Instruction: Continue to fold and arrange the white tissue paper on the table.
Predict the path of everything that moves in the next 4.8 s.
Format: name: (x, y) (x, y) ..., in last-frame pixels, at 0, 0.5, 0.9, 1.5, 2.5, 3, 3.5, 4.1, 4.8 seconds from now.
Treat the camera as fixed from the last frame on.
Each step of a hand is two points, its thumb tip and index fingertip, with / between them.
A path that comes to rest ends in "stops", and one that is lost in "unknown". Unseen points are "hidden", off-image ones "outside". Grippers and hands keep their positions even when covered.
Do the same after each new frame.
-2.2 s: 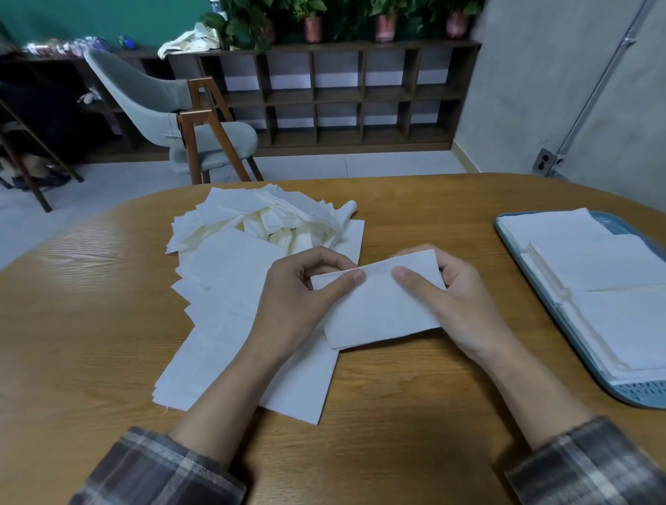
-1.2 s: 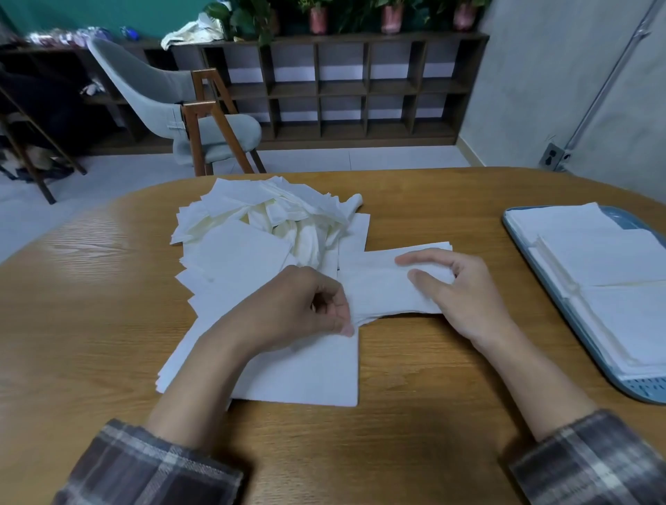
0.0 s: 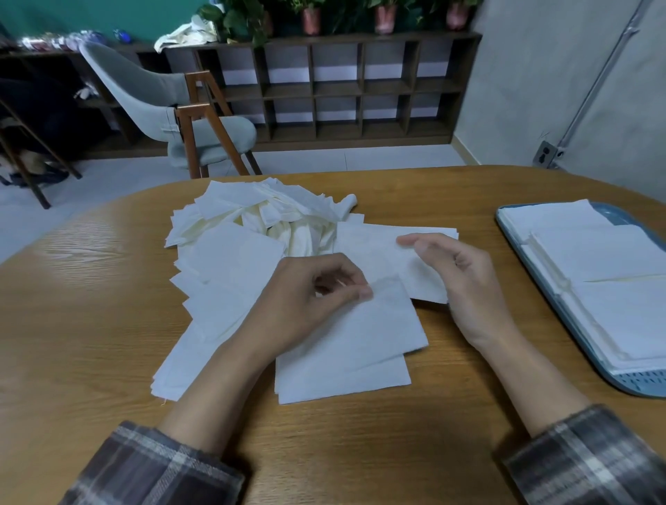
neat stack of white tissues: (401, 255) (387, 284) (375, 288) (380, 275) (394, 259) (372, 295) (376, 289) (398, 264) (392, 261)
white tissue sheet: (359, 325) (370, 282) hidden hidden hidden hidden hidden hidden hidden
white tissue sheet: (349, 381) (349, 381) (349, 381) (349, 381) (360, 326) (366, 297) hidden hidden hidden
white tissue sheet: hidden hidden hidden hidden (354, 361) (354, 361) (354, 361) (354, 361) (365, 316)
left hand: (369, 292)/(364, 290) (346, 265)/(339, 229) (350, 269)/(342, 234) (354, 276)/(339, 236) (375, 287)/(370, 283) (352, 272)/(348, 254) (353, 266)/(349, 252) (373, 310)/(361, 279) (371, 288)/(365, 280)
right hand: (416, 243)/(400, 244) (399, 260)/(389, 246) (387, 272)/(385, 237) (397, 274)/(385, 260) (394, 260)/(381, 266) (384, 275)/(379, 247) (387, 275)/(395, 221) (416, 263)/(402, 246) (386, 266)/(377, 273)

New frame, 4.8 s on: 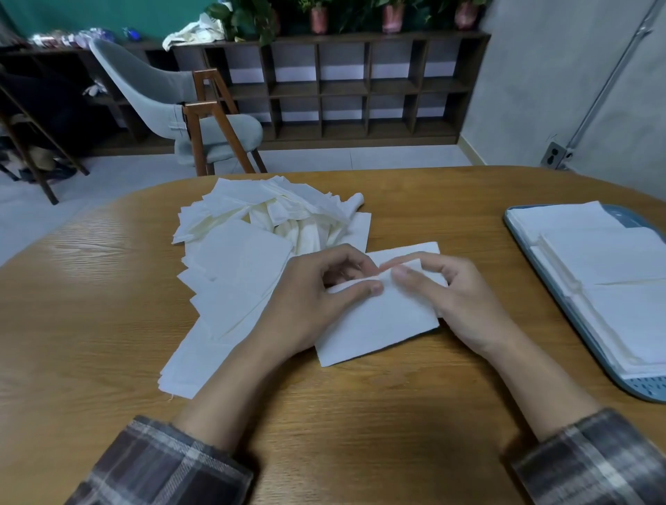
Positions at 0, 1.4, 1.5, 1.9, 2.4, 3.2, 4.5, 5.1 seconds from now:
neat stack of white tissues: (401, 260) (397, 269) (414, 257) (415, 257) (415, 255) (390, 253) (384, 282) (404, 269)
white tissue sheet: hidden (353, 316) (359, 303) (383, 317) (386, 333) (385, 304) hidden hidden
left hand: (379, 287)/(374, 279) (364, 283)/(355, 238) (372, 310)/(365, 258) (398, 339)/(392, 327) (375, 314)/(378, 303) (371, 275)/(371, 274) (362, 269)/(360, 243) (379, 319)/(378, 314)
right hand: (395, 265)/(385, 272) (413, 271)/(401, 254) (431, 262)/(418, 243) (433, 260)/(420, 242) (435, 263)/(418, 240) (411, 255)/(391, 262) (399, 277)/(386, 260) (425, 264)/(407, 247)

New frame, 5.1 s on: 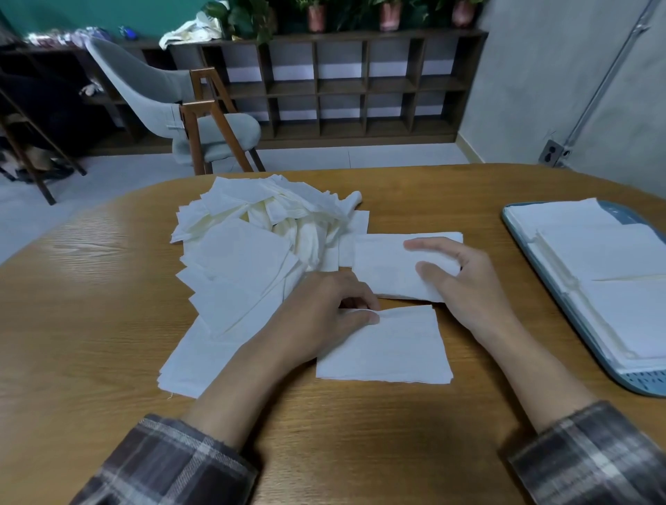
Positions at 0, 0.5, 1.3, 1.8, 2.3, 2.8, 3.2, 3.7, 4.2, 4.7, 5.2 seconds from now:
neat stack of white tissues: (403, 267) (392, 255) (387, 282) (391, 270) (400, 265) (395, 257) (378, 293) (385, 283) (398, 268) (398, 267) (390, 276)
white tissue sheet: (387, 345) (380, 301) hidden hidden hidden hidden hidden hidden hidden hidden hidden
white tissue sheet: hidden (393, 363) (393, 363) (393, 363) (397, 357) (380, 310) hidden hidden hidden hidden hidden
white tissue sheet: hidden hidden hidden hidden hidden (401, 373) (401, 373) (401, 373) (401, 373) (400, 344) (377, 313)
left hand: (377, 316)/(377, 312) (366, 274)/(364, 268) (351, 242)/(354, 240) (368, 275)/(355, 238) (385, 325)/(385, 325) (368, 272)/(368, 273) (363, 266)/(358, 253) (366, 260)/(360, 241) (386, 302)/(376, 275) (387, 315)/(387, 315) (369, 281)/(370, 279)
right hand: (423, 261)/(405, 244) (399, 261)/(385, 263) (403, 266)/(417, 199) (410, 266)/(396, 244) (422, 261)/(408, 237) (396, 264)/(387, 267) (392, 277)/(390, 226) (403, 266)/(414, 204) (418, 263)/(405, 240) (417, 259)/(405, 242) (393, 277)/(381, 275)

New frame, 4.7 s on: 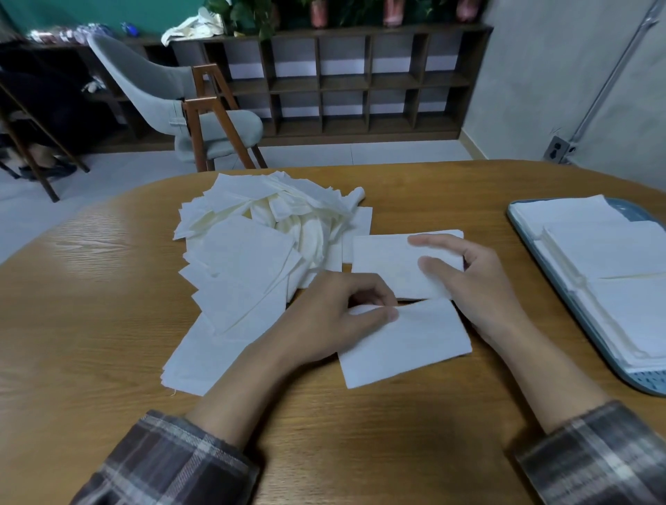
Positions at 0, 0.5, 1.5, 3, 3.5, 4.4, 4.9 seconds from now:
neat stack of white tissues: (402, 264) (394, 273) (382, 285) (420, 257) (415, 256) (397, 266) (388, 277)
white tissue sheet: (405, 342) (381, 310) hidden hidden hidden hidden hidden
white tissue sheet: hidden hidden hidden (342, 308) (375, 325) (386, 280) (386, 277)
left hand: (392, 312)/(392, 312) (373, 278)/(373, 276) (352, 254)/(345, 246) (339, 267)/(344, 263) (385, 289)/(383, 288) (372, 260)/(367, 245) (373, 260)/(363, 237)
right hand: (422, 256)/(409, 239) (397, 274)/(385, 272) (398, 280)/(384, 265) (440, 257)/(422, 237) (432, 247)/(419, 237) (413, 251)/(401, 247) (402, 261)/(393, 237)

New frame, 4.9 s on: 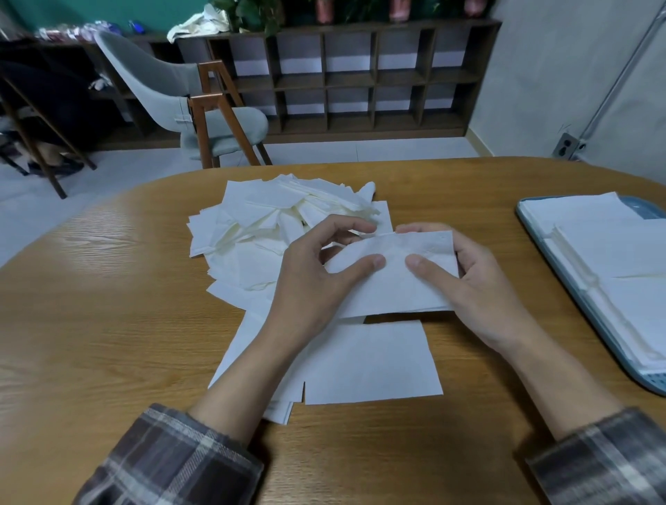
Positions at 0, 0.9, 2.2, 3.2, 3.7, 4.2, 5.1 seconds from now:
neat stack of white tissues: (395, 274) (403, 255) (404, 250) (388, 280) (391, 261) (422, 252) (418, 251)
white tissue sheet: (373, 361) (373, 361) (393, 336) (385, 281) hidden hidden hidden
white tissue sheet: hidden hidden hidden (329, 351) (329, 351) (339, 350) (392, 351)
left hand: (380, 257)/(371, 234) (368, 251)/(357, 211) (397, 289)/(392, 287) (374, 264)/(364, 228) (367, 253)/(355, 215) (377, 318)/(371, 308) (390, 320)/(395, 315)
right hand: (410, 258)/(401, 234) (422, 245)/(445, 186) (422, 246)/(408, 235) (406, 269)/(407, 211) (418, 265)/(408, 219) (441, 256)/(426, 236) (438, 256)/(421, 234)

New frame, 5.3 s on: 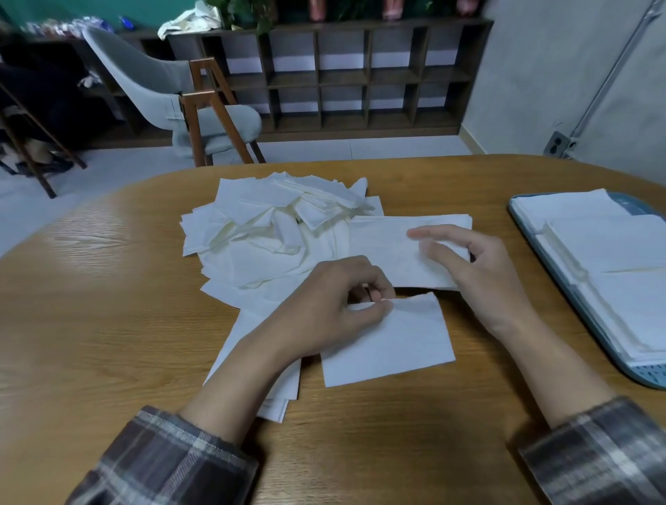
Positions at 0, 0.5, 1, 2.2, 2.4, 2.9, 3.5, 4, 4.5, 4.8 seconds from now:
neat stack of white tissues: (406, 251) (410, 244) (383, 279) (366, 283) (382, 272) (406, 258) (423, 250) (398, 254) (404, 243) (407, 244)
white tissue sheet: (389, 339) (387, 292) hidden hidden hidden hidden hidden hidden hidden hidden
white tissue sheet: hidden hidden (274, 374) (274, 374) (274, 374) (343, 373) (422, 342) (391, 331) (389, 305) (390, 310)
left hand: (385, 303)/(389, 303) (380, 260)/(383, 242) (372, 256)/(368, 224) (343, 270)/(331, 228) (315, 307)/(293, 271) (366, 385)/(356, 346) (405, 354)/(413, 348) (377, 311)/(388, 309) (373, 269)/(385, 264) (367, 262)/(384, 256)
right hand: (423, 241)/(408, 235) (408, 257)/(395, 253) (398, 269)/(389, 230) (387, 286)/(376, 264) (402, 276)/(393, 255) (428, 262)/(423, 240) (442, 254)/(438, 231) (429, 260)/(415, 235) (432, 247)/(413, 237) (440, 241)/(408, 237)

